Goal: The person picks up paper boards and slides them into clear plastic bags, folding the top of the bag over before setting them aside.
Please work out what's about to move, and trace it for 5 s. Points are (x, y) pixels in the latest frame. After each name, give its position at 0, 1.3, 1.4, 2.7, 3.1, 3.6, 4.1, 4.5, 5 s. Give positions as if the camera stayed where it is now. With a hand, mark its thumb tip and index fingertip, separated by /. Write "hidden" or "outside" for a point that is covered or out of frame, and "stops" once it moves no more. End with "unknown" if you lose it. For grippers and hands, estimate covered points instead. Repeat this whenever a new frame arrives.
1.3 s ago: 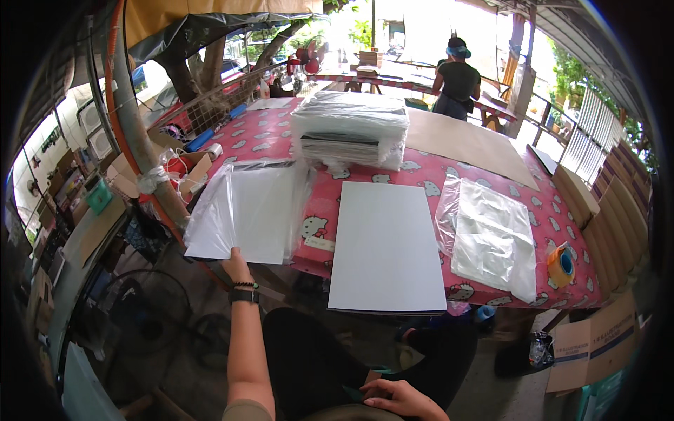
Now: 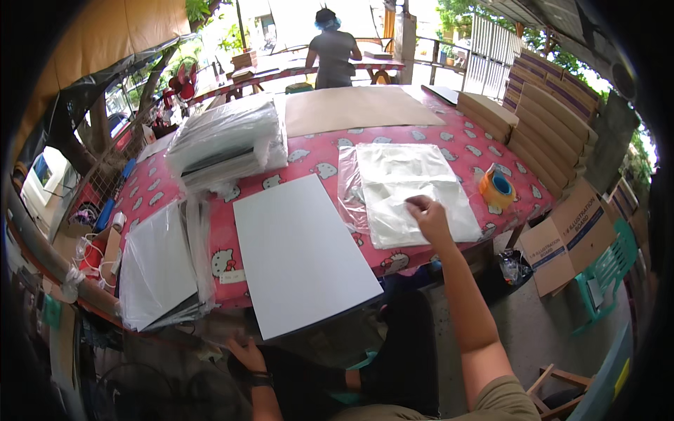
clear plastic bag: (415, 194) (405, 330) (405, 332) (379, 386) (320, 372) (385, 336) (354, 364) (302, 379) (325, 337)
left hand: (250, 341)/(235, 333) (342, 354)/(343, 349) (340, 352)/(340, 347) (318, 381)/(332, 384) (229, 353)/(241, 338) (311, 367)/(322, 361) (273, 367)/(300, 360) (225, 364)/(241, 347) (261, 351)/(245, 332)
right hand: (405, 211)/(406, 205) (349, 347)/(353, 344) (349, 349)/(353, 346) (357, 384)/(355, 380) (404, 381)/(391, 386) (432, 286)/(406, 283) (419, 326)/(391, 329) (399, 383)/(381, 384) (387, 311)/(386, 299)

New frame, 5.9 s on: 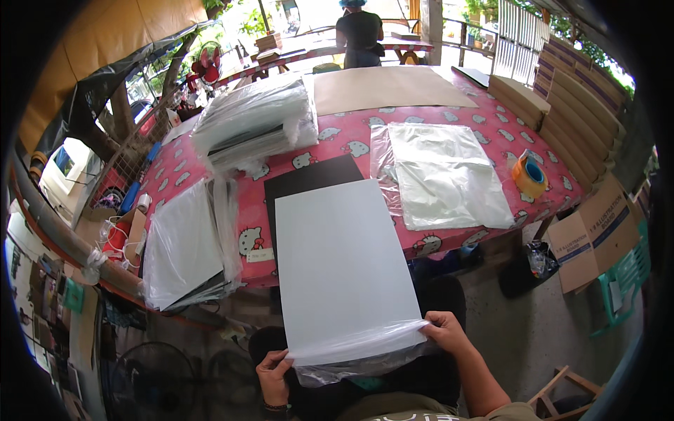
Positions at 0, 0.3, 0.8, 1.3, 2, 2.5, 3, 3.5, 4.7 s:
white-faced board with black back: (345, 269) (343, 272) (338, 239) (297, 143) (337, 252) (351, 309) (348, 317) (333, 293) (181, 241)
clear plastic bag: (358, 352) (356, 334) (338, 245) (297, 151) (337, 254) (352, 312) (348, 316) (334, 288) (182, 238)
left hand: (290, 358)/(287, 351) (280, 339)/(271, 321) (234, 269)/(224, 251) (212, 212)/(217, 204) (270, 334)/(279, 337) (300, 395)/(306, 393) (309, 414)/(316, 408) (332, 409)/(336, 396) (192, 268)/(203, 280)
right hand: (420, 324)/(426, 329) (420, 299)/(417, 287) (437, 206)/(432, 192) (408, 161)/(404, 159) (425, 310)/(429, 314) (433, 374)/(428, 369) (443, 349)/(432, 341) (397, 377)/(388, 363) (370, 365)/(363, 359)

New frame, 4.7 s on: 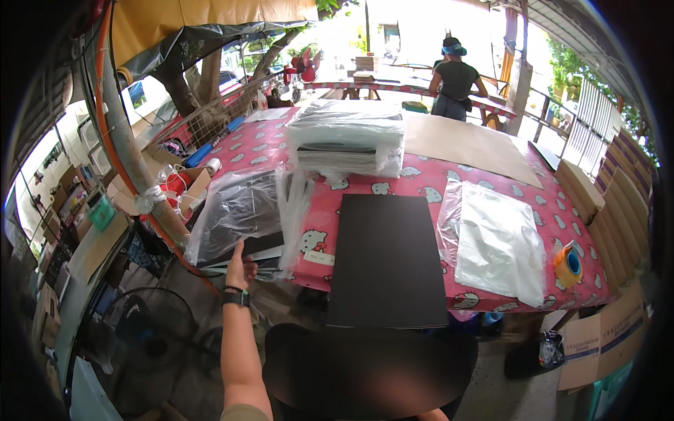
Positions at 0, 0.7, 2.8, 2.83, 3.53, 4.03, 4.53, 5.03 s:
left hand: (243, 244)/(248, 259) (245, 268)/(227, 244) (372, 387)/(363, 383) (378, 389)/(369, 386) (385, 388)/(378, 388) stops
right hand: (379, 388)/(374, 381) (292, 254)/(288, 231) (470, 274)/(471, 272) (472, 273)/(473, 270) (505, 253)/(506, 249) (521, 228)/(524, 232) (486, 283)/(490, 273) (506, 255)/(511, 253)

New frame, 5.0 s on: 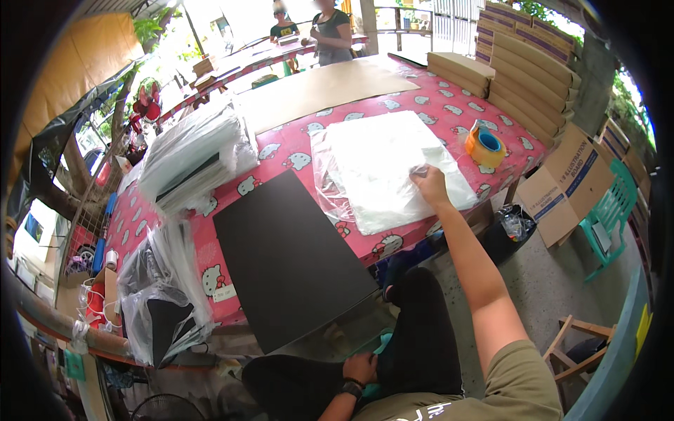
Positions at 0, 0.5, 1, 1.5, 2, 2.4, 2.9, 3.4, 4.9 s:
clear plastic bag: (394, 171) (406, 274) (344, 360) (336, 342) (348, 348) (347, 357) (505, 317) (571, 326) (541, 398)
left hand: (376, 358)/(372, 357) (382, 365)/(373, 320) (355, 365)/(357, 352) (344, 351)/(337, 336) (345, 354)/(340, 347) (343, 356)/(345, 343) (437, 318)/(436, 297) (535, 293)/(529, 293) (497, 331)/(502, 331)
right hand: (411, 175)/(416, 169) (418, 322)/(415, 324) (371, 344)/(367, 340) (375, 311)/(370, 294) (351, 333)/(349, 324) (348, 328)/(345, 324) (461, 298)/(456, 295) (526, 286)/(527, 285) (517, 337)/(512, 340)

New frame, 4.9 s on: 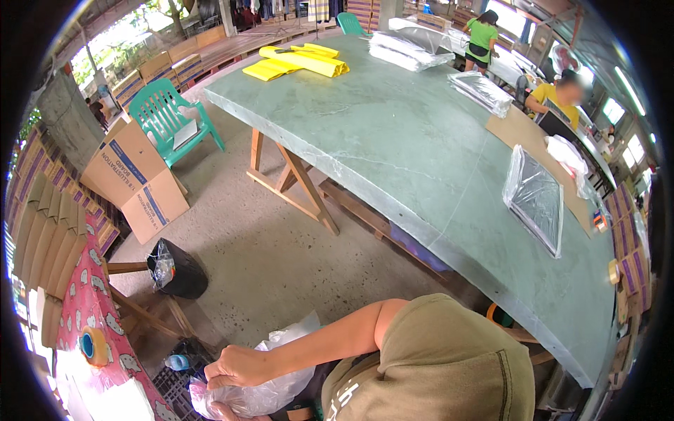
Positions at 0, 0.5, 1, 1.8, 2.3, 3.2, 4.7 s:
clear plastic bag: (258, 379) (269, 387) (272, 396) outside outside outside outside
left hand: (218, 404)/(220, 386) (232, 418)/(219, 401) outside outside outside outside outside
right hand: (214, 389)/(222, 383) (214, 392)/(221, 385) (202, 390)/(211, 394) outside outside outside outside

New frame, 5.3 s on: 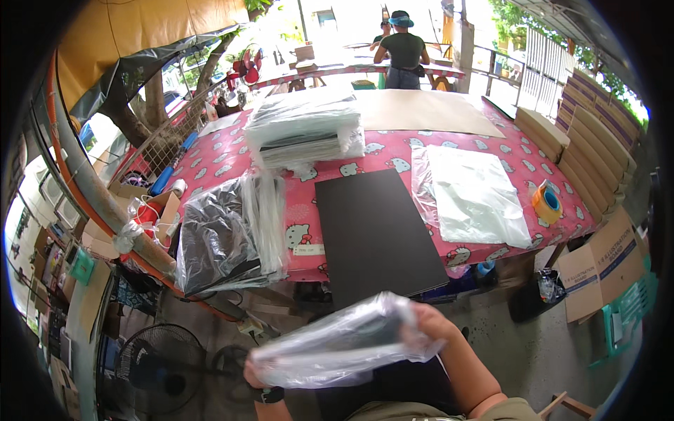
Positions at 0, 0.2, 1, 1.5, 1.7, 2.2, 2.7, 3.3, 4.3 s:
black-faced board with white back: (377, 234) (377, 234) (377, 234) (377, 269) (379, 264) (375, 233) (357, 171) (373, 235) (396, 316)
clear plastic bag: (337, 342) (347, 364) (391, 312) (392, 346) (393, 328) (387, 244) (363, 180) (377, 237) (396, 317)
left hand: (256, 365)/(270, 356) (255, 355)/(265, 346) (328, 318)/(325, 303) (332, 353)/(324, 344) (329, 330)/(318, 315) (285, 262)/(282, 248) (289, 229)/(295, 226) (307, 317)/(314, 314) (334, 405)/(345, 405)
right hand: (421, 329)/(395, 328) (434, 350)/(419, 344) (443, 292)/(449, 274) (449, 325)/(448, 320) (451, 305)/(447, 290) (472, 223)/(468, 213) (443, 192)/(438, 194) (464, 287)/(463, 293) (473, 365)/(464, 356)

